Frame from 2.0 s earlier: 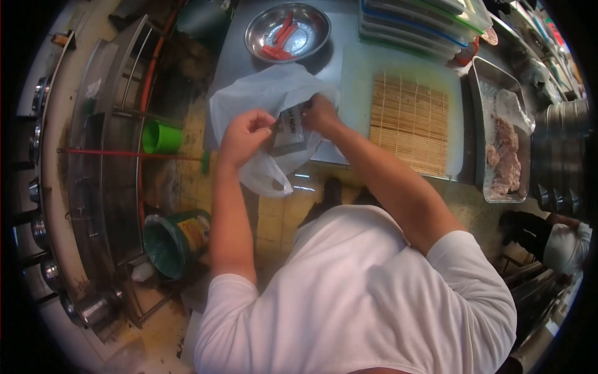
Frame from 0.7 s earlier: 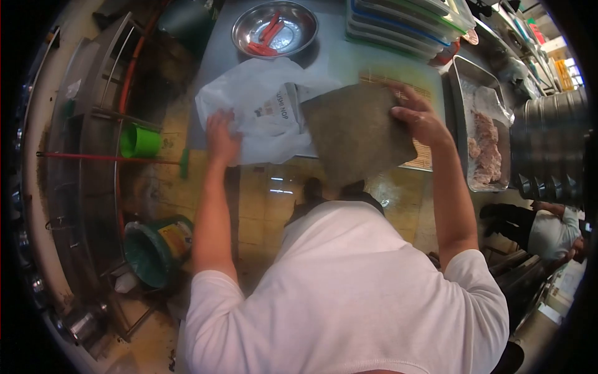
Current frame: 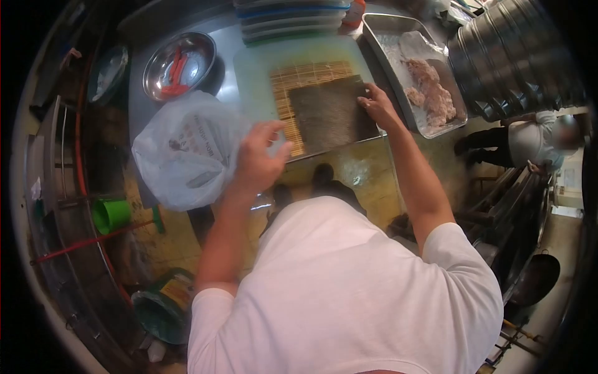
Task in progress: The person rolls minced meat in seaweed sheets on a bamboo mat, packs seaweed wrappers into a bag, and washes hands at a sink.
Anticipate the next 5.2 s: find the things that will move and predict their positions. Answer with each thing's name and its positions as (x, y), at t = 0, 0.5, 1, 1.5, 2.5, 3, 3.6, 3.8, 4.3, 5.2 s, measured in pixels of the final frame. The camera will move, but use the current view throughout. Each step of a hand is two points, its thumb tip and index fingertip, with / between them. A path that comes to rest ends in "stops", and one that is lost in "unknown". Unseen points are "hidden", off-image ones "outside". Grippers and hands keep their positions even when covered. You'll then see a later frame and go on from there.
portion of pink minced meat: hidden hidden (431, 96) (415, 95) (414, 97) (416, 118) (417, 121) (419, 117) (418, 114) outside
left hand: (285, 144)/(280, 123) (306, 139)/(300, 115) (306, 125)/(301, 104) (410, 112)/(407, 108) (411, 109)/(406, 108) (412, 106)/(405, 106) (410, 106)/(405, 106) (410, 108)/(405, 107) (410, 106)/(405, 106) (271, 99)/(264, 99)
right hand: (357, 100)/(357, 86) (353, 101)/(360, 90) (421, 72)/(422, 64) (419, 81)/(418, 77) (410, 65)/(410, 64) (412, 108)/(413, 108) (415, 117)/(418, 119) (414, 101)/(413, 112) (412, 108)/(413, 118) outside

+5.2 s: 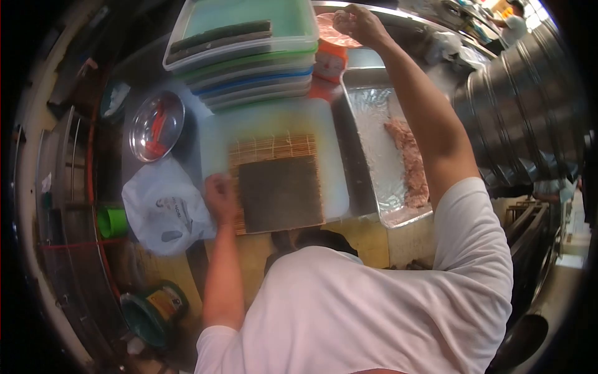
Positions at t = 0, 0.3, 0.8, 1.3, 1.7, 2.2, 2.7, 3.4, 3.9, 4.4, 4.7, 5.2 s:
portion of pink minced meat: (343, 21) (331, 25) (335, 29) (338, 30) (338, 30) (338, 30) (338, 24) (273, 194) (281, 204) stops
small lump of minced meat: hidden hidden hidden (358, 31) (390, 55) (380, 155) (380, 155) (380, 155) (380, 155) (380, 155) (380, 155) (328, 180)
left hand: (225, 178)/(220, 177) (228, 178)/(222, 177) (229, 177)/(222, 177) (228, 177)/(222, 177) (228, 178)/(222, 177) (228, 178)/(223, 177) (229, 178)/(222, 177) (239, 183)/(229, 174) (238, 191)/(232, 183) (239, 191)/(233, 185) (238, 191)/(233, 184) (253, 197)/(248, 183)
right hand: (336, 22)/(344, 11) (329, 33)/(336, 15) (343, 39)/(349, 24) (359, 23)/(360, 21) (389, 54)/(386, 53) (369, 58)/(367, 46) (336, 23)/(334, 24) (274, 205)/(266, 187) (362, 63)/(356, 67) (361, 49)/(360, 48) (369, 102)/(375, 109) (325, 176)/(323, 175)

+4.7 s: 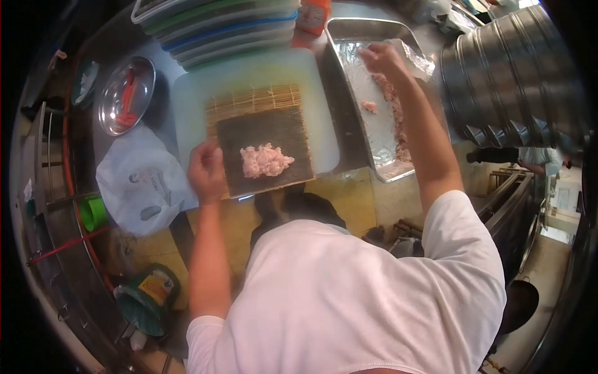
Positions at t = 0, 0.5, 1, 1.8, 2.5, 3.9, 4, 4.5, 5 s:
small lump of minced meat: (369, 107) (319, 128) hidden hidden hidden hidden hidden hidden hidden
left hand: (217, 151)/(211, 143) (234, 155)/(228, 139) (256, 174)/(249, 150) (256, 181)/(246, 147) unknown
right hand: (357, 51)/(363, 58) (315, 124)/(312, 124) (271, 181)/(262, 153) (280, 164)/(272, 143) (275, 182)/(284, 145) (254, 197)/(253, 157) (249, 208)/(240, 169) (239, 183)/(228, 159) (245, 201)/(231, 181)

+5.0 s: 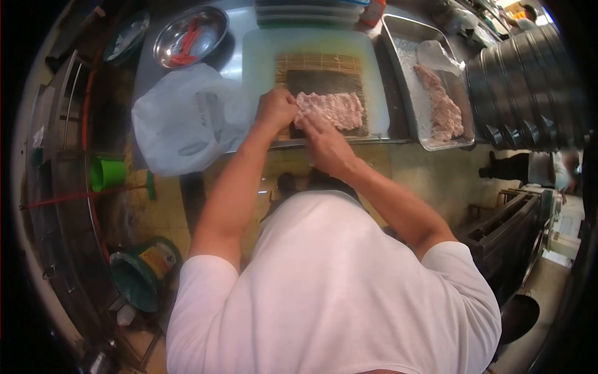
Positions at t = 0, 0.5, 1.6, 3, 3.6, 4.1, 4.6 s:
red crab stick strip: hidden hidden hidden (184, 37) (184, 18) (365, 90) (357, 103)
left hand: (294, 106)/(293, 106) (295, 108)/(291, 104) (284, 116)/(279, 100) (180, 44)/(176, 43) (175, 28)/(174, 27) (335, 98)/(335, 96) (331, 106)/(333, 104)
right hand: (311, 139)/(302, 116) (330, 137)/(323, 118) (363, 120)/(362, 99) (357, 109)/(357, 103) (356, 113)/(356, 108) (362, 100)/(360, 97) (363, 110)/(361, 107)

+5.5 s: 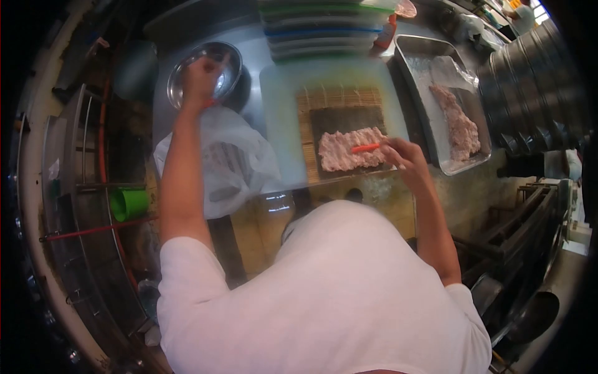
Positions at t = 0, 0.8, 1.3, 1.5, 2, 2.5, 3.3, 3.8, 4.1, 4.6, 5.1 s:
dark seaweed sheet: (349, 141) (349, 141) (349, 141) (349, 141) (350, 142) (350, 132) (346, 114) (343, 113) (343, 112) (344, 113) (341, 109)
bamboo rolling mat: (343, 132) (343, 132) (343, 132) (343, 132) (344, 133) (344, 123) (340, 113) (338, 110) (340, 110) (341, 111) (337, 107)
red crab stick strip: (367, 147) (397, 165) (397, 165) (397, 165) (397, 165) (388, 163) hidden hidden hidden hidden hidden
red crab stick strip: (221, 64) (339, 151) (342, 151) (341, 150) (337, 152) (333, 151) hidden hidden hidden hidden hidden
left hand: (219, 68)/(215, 67) (336, 153)/(336, 151) (349, 168)/(344, 130) (347, 172)/(337, 132) (323, 183)/(321, 174) (327, 167)/(325, 161) (344, 143)/(346, 123) (339, 139)/(339, 123) (343, 135)/(344, 118) (334, 141)/(338, 122) (332, 135)/(337, 118)
right hand: (384, 148)/(382, 145) (353, 151)/(348, 147) (368, 163)/(369, 126) (370, 166)/(370, 127) (372, 160)/(373, 126) (362, 159)/(360, 130) (362, 140)/(359, 119) (360, 133)/(358, 121) (356, 136)/(354, 120) (359, 134)/(358, 124) (357, 129)/(355, 118)

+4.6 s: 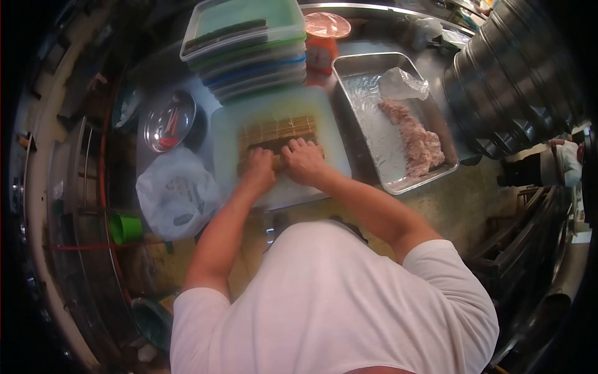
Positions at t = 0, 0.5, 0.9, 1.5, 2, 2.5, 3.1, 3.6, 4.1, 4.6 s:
left hand: (268, 171)/(270, 154) (265, 167)/(269, 150) (271, 166)/(270, 149) (270, 165)/(264, 156) (267, 162)/(268, 154) (276, 165)/(274, 154) (274, 158)/(272, 152) (274, 168)/(273, 162) (260, 176)/(260, 166) (253, 179)/(248, 165)
right hand: (288, 163)/(288, 154) (288, 159)/(286, 148) (283, 162)/(284, 147) (293, 165)/(291, 144) (291, 162)/(289, 144) (294, 165)/(288, 144) (283, 161)/(284, 154) (291, 171)/(288, 154) (305, 172)/(303, 151) (310, 164)/(317, 156)

